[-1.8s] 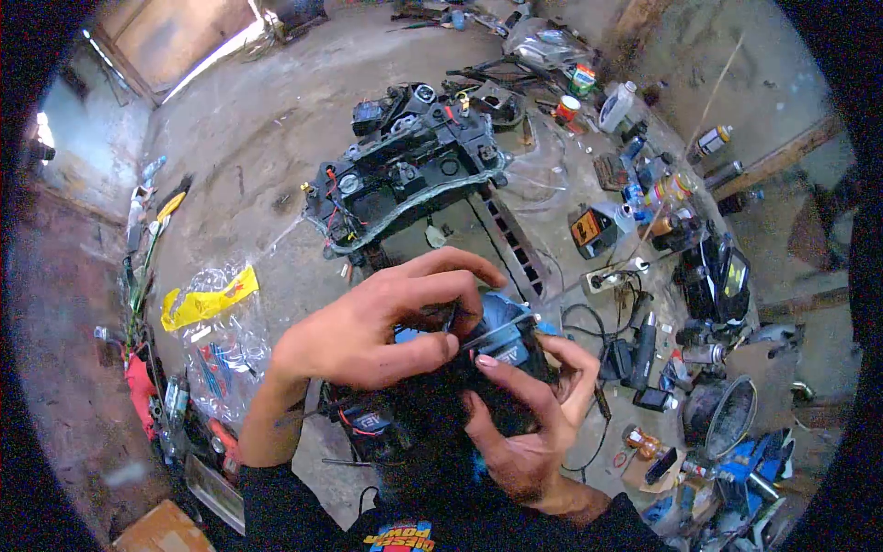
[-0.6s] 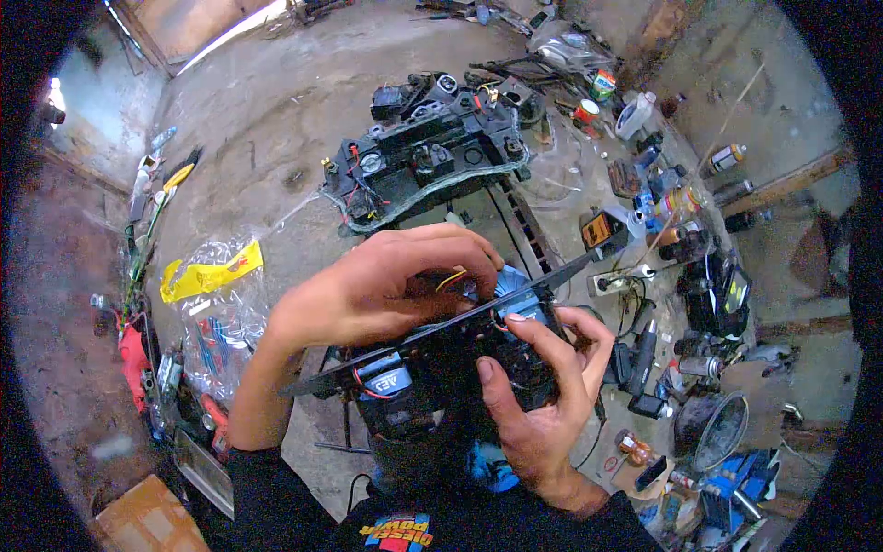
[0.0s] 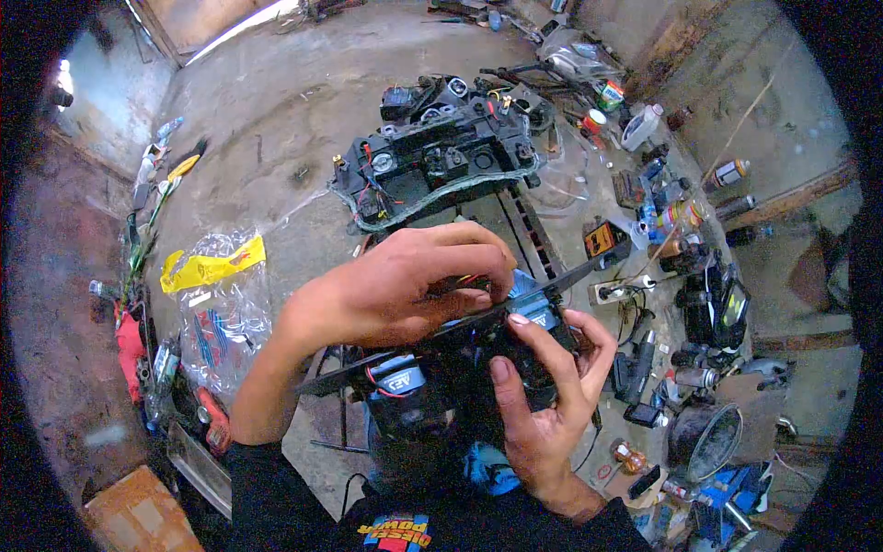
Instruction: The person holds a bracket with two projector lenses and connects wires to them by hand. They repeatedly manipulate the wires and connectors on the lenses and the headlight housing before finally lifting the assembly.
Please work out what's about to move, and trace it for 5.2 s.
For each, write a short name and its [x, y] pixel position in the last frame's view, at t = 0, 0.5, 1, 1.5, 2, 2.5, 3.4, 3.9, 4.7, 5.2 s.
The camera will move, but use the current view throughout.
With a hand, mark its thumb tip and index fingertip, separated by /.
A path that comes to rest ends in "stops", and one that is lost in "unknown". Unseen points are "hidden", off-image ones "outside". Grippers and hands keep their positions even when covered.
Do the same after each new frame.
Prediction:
black bracket with two projector lenses: [455, 351] [458, 349] [472, 344] [473, 335] [465, 336] [458, 338] [460, 339] [461, 342] [451, 338] [450, 331]
left hand: [484, 302]/[490, 293] [476, 318]/[501, 287] [468, 343]/[505, 284] [467, 325]/[495, 267] [462, 326]/[487, 267] [456, 333]/[489, 277] [454, 340]/[490, 282] [456, 341]/[499, 283] [472, 333]/[498, 282] [479, 326]/[500, 283]
right hand: [494, 367]/[517, 326] [489, 362]/[535, 317] [482, 370]/[568, 300] [478, 356]/[558, 294] [475, 379]/[570, 282] [520, 400]/[567, 309] [542, 342]/[603, 259] [547, 332]/[606, 265] [556, 321]/[608, 266] [568, 334]/[629, 278]

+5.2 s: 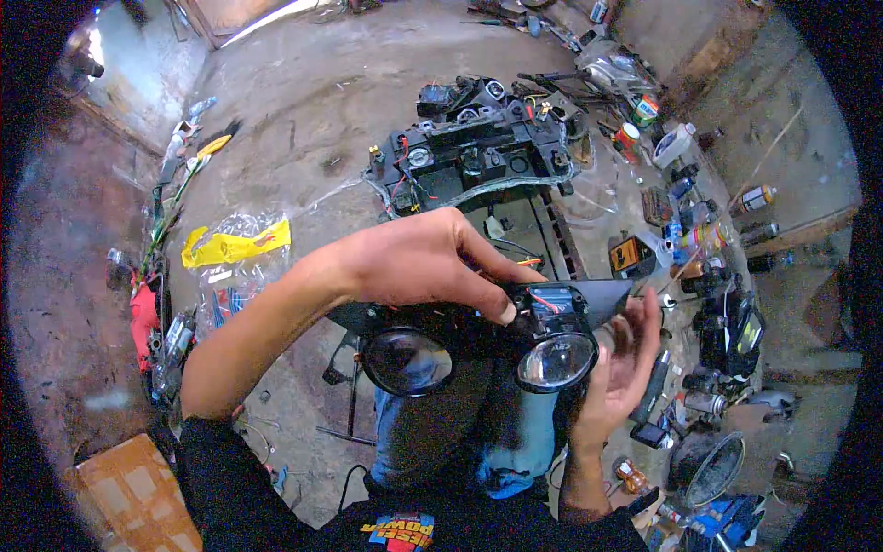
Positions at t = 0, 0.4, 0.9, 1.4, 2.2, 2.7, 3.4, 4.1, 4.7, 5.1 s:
black bracket with two projector lenses: [476, 328] [488, 330] [488, 331] [483, 333] [485, 345] [483, 344] [486, 345] [482, 352] [477, 350] [479, 345]
left hand: [508, 325]/[530, 285] [505, 324]/[533, 281] [510, 325]/[531, 283] [508, 327]/[539, 287] [488, 347]/[550, 301] [485, 351]/[551, 311] [489, 355]/[550, 309] [497, 353]/[558, 313] [499, 350]/[551, 307] [498, 346]/[548, 306]
right hand: [592, 342]/[654, 293] [496, 396]/[643, 323] [498, 404]/[609, 351] [503, 408]/[589, 367] [574, 288]/[544, 267] [550, 310]/[520, 298] [562, 292]/[531, 284] [567, 300]/[532, 292] [563, 297]/[536, 277] [555, 296]/[527, 273]

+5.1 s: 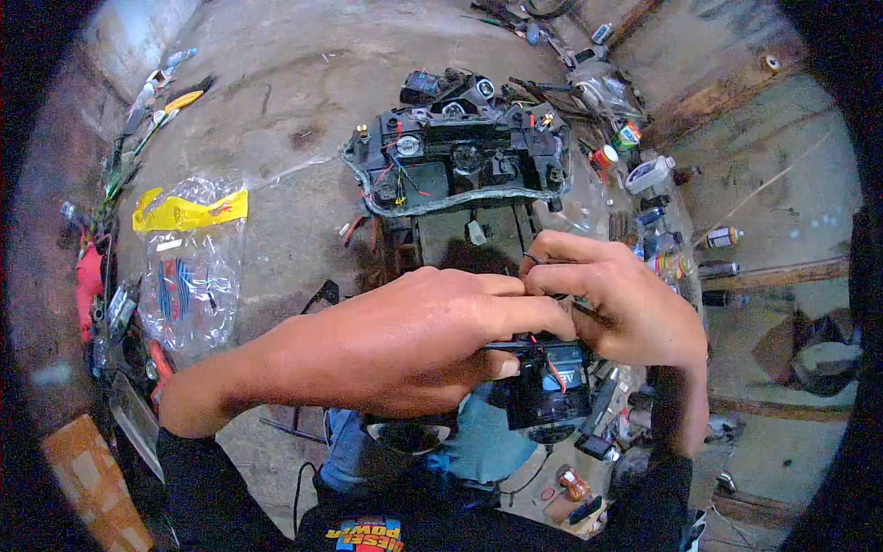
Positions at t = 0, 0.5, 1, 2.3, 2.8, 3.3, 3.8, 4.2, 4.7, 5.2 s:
black bracket with two projector lenses: [479, 370] [481, 364] [491, 370] [503, 344] [506, 345] [484, 339] [482, 339] [490, 356] [512, 367] [504, 364]
left hand: [504, 374]/[560, 337] [516, 370]/[566, 330] [516, 372]/[564, 331] [527, 350]/[542, 297] [527, 347]/[543, 293] [514, 340]/[546, 293] [524, 349]/[548, 297] [526, 356]/[552, 303] [520, 363]/[546, 309] [488, 370]/[521, 305]
right hand: [558, 323]/[535, 297] [540, 319]/[512, 290] [607, 288]/[601, 254] [563, 380]/[625, 297] [562, 371]/[618, 309] [563, 364]/[612, 306] [575, 374]/[620, 326] [636, 381]/[661, 360] [622, 390]/[633, 371] [621, 381]/[621, 375]

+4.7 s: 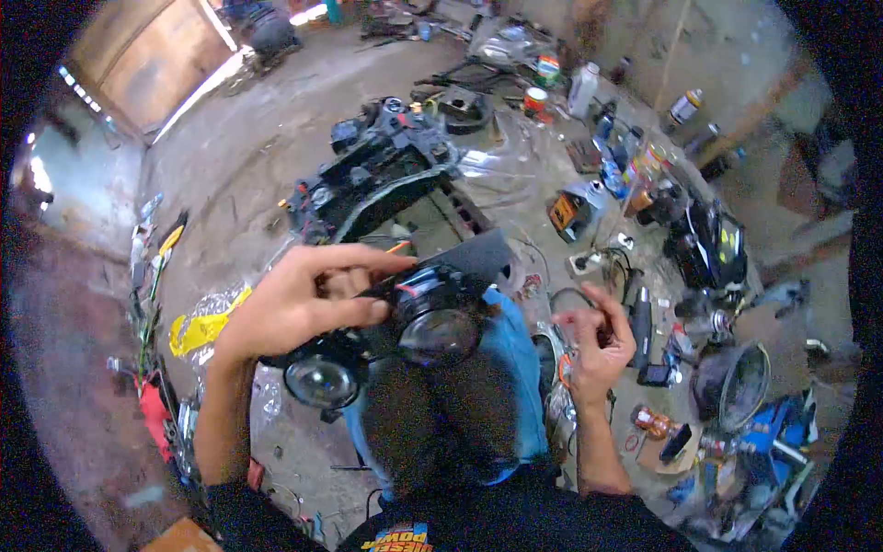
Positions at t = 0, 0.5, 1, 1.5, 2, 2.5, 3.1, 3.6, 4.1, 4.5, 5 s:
black bracket with two projector lenses: [384, 324] [387, 326] [390, 331] [381, 311] [371, 314] [363, 322] [360, 322] [362, 321] [366, 320] [370, 339] [398, 336]
small copper-colored bolt: hidden hidden hidden hidden hidden [456, 282] [447, 276] [448, 279] [438, 281] [425, 272] hidden
left hand: [382, 318]/[403, 267] [372, 335]/[386, 273] [369, 338]/[382, 278] [373, 324]/[402, 270] [376, 320]/[401, 263] [376, 327]/[399, 267] [373, 326]/[399, 268] [376, 328]/[400, 269] [371, 327]/[400, 273] [374, 344]/[404, 293] [383, 375]/[415, 334]
right hand: [580, 308]/[587, 283] [620, 299]/[621, 293] [539, 291]/[537, 279] [536, 288]/[530, 273] [555, 253]/[558, 248] [466, 300]/[472, 280] [449, 296]/[463, 271] [465, 298]/[452, 278] [458, 292]/[450, 269] [469, 294]/[448, 254] [584, 208]/[581, 200]

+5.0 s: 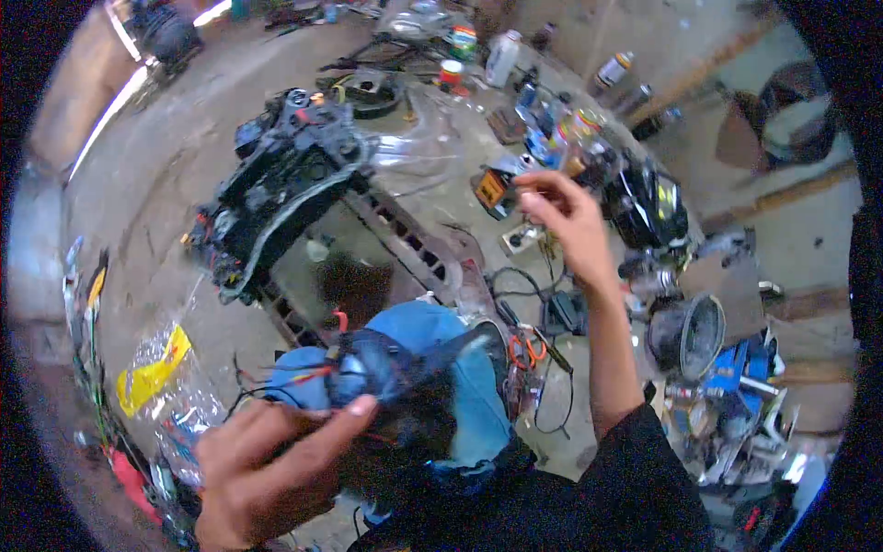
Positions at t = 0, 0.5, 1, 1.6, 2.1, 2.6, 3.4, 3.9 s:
black bracket with two projector lenses: [338, 407] [338, 414] [342, 405] [340, 406] [343, 404] [348, 401] [342, 398] [347, 386]
left hand: [335, 449]/[358, 409] [315, 440]/[343, 407] [330, 432]/[350, 379] [326, 430]/[348, 379] [328, 433]/[346, 380] [331, 437]/[346, 399] [320, 438]/[399, 405] [414, 420]/[400, 399]
right hand: [525, 197]/[519, 187] [478, 277]/[480, 267] [462, 276]/[456, 265] [463, 272]/[458, 261] [501, 243]/[501, 244] [518, 238]/[513, 234] [510, 253]/[505, 248] [491, 260]/[479, 248]

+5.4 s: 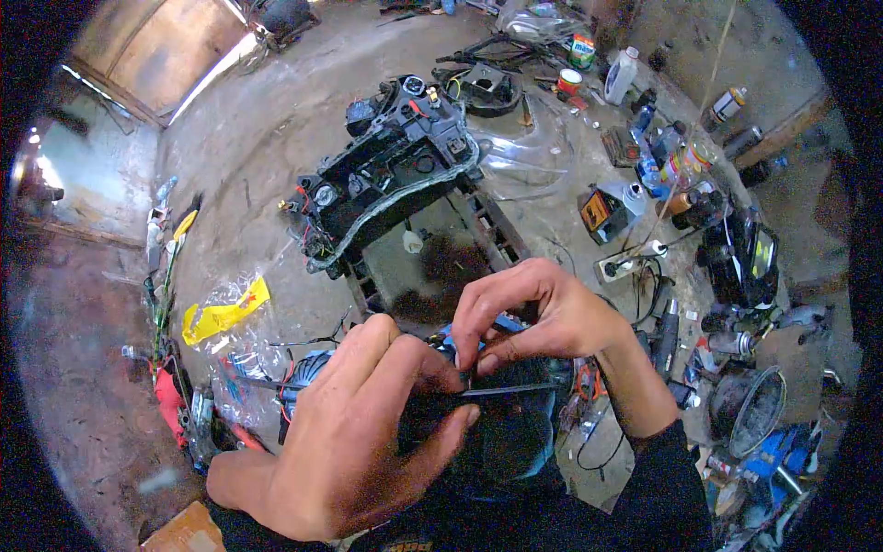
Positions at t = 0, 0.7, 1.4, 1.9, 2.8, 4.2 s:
black bracket with two projector lenses: [397, 395] [395, 395] [400, 395] [400, 393] [409, 393] [449, 402]
left hand: [452, 413]/[438, 385] [454, 411]/[438, 381] [455, 412]/[439, 383] [456, 410]/[439, 384] [459, 414]/[439, 387] [471, 405]/[450, 372]
right hand: [479, 374]/[462, 361] [476, 377]/[459, 360] [480, 377]/[467, 358] [468, 377]/[457, 363] [473, 388]/[455, 365] [477, 394]/[457, 363]

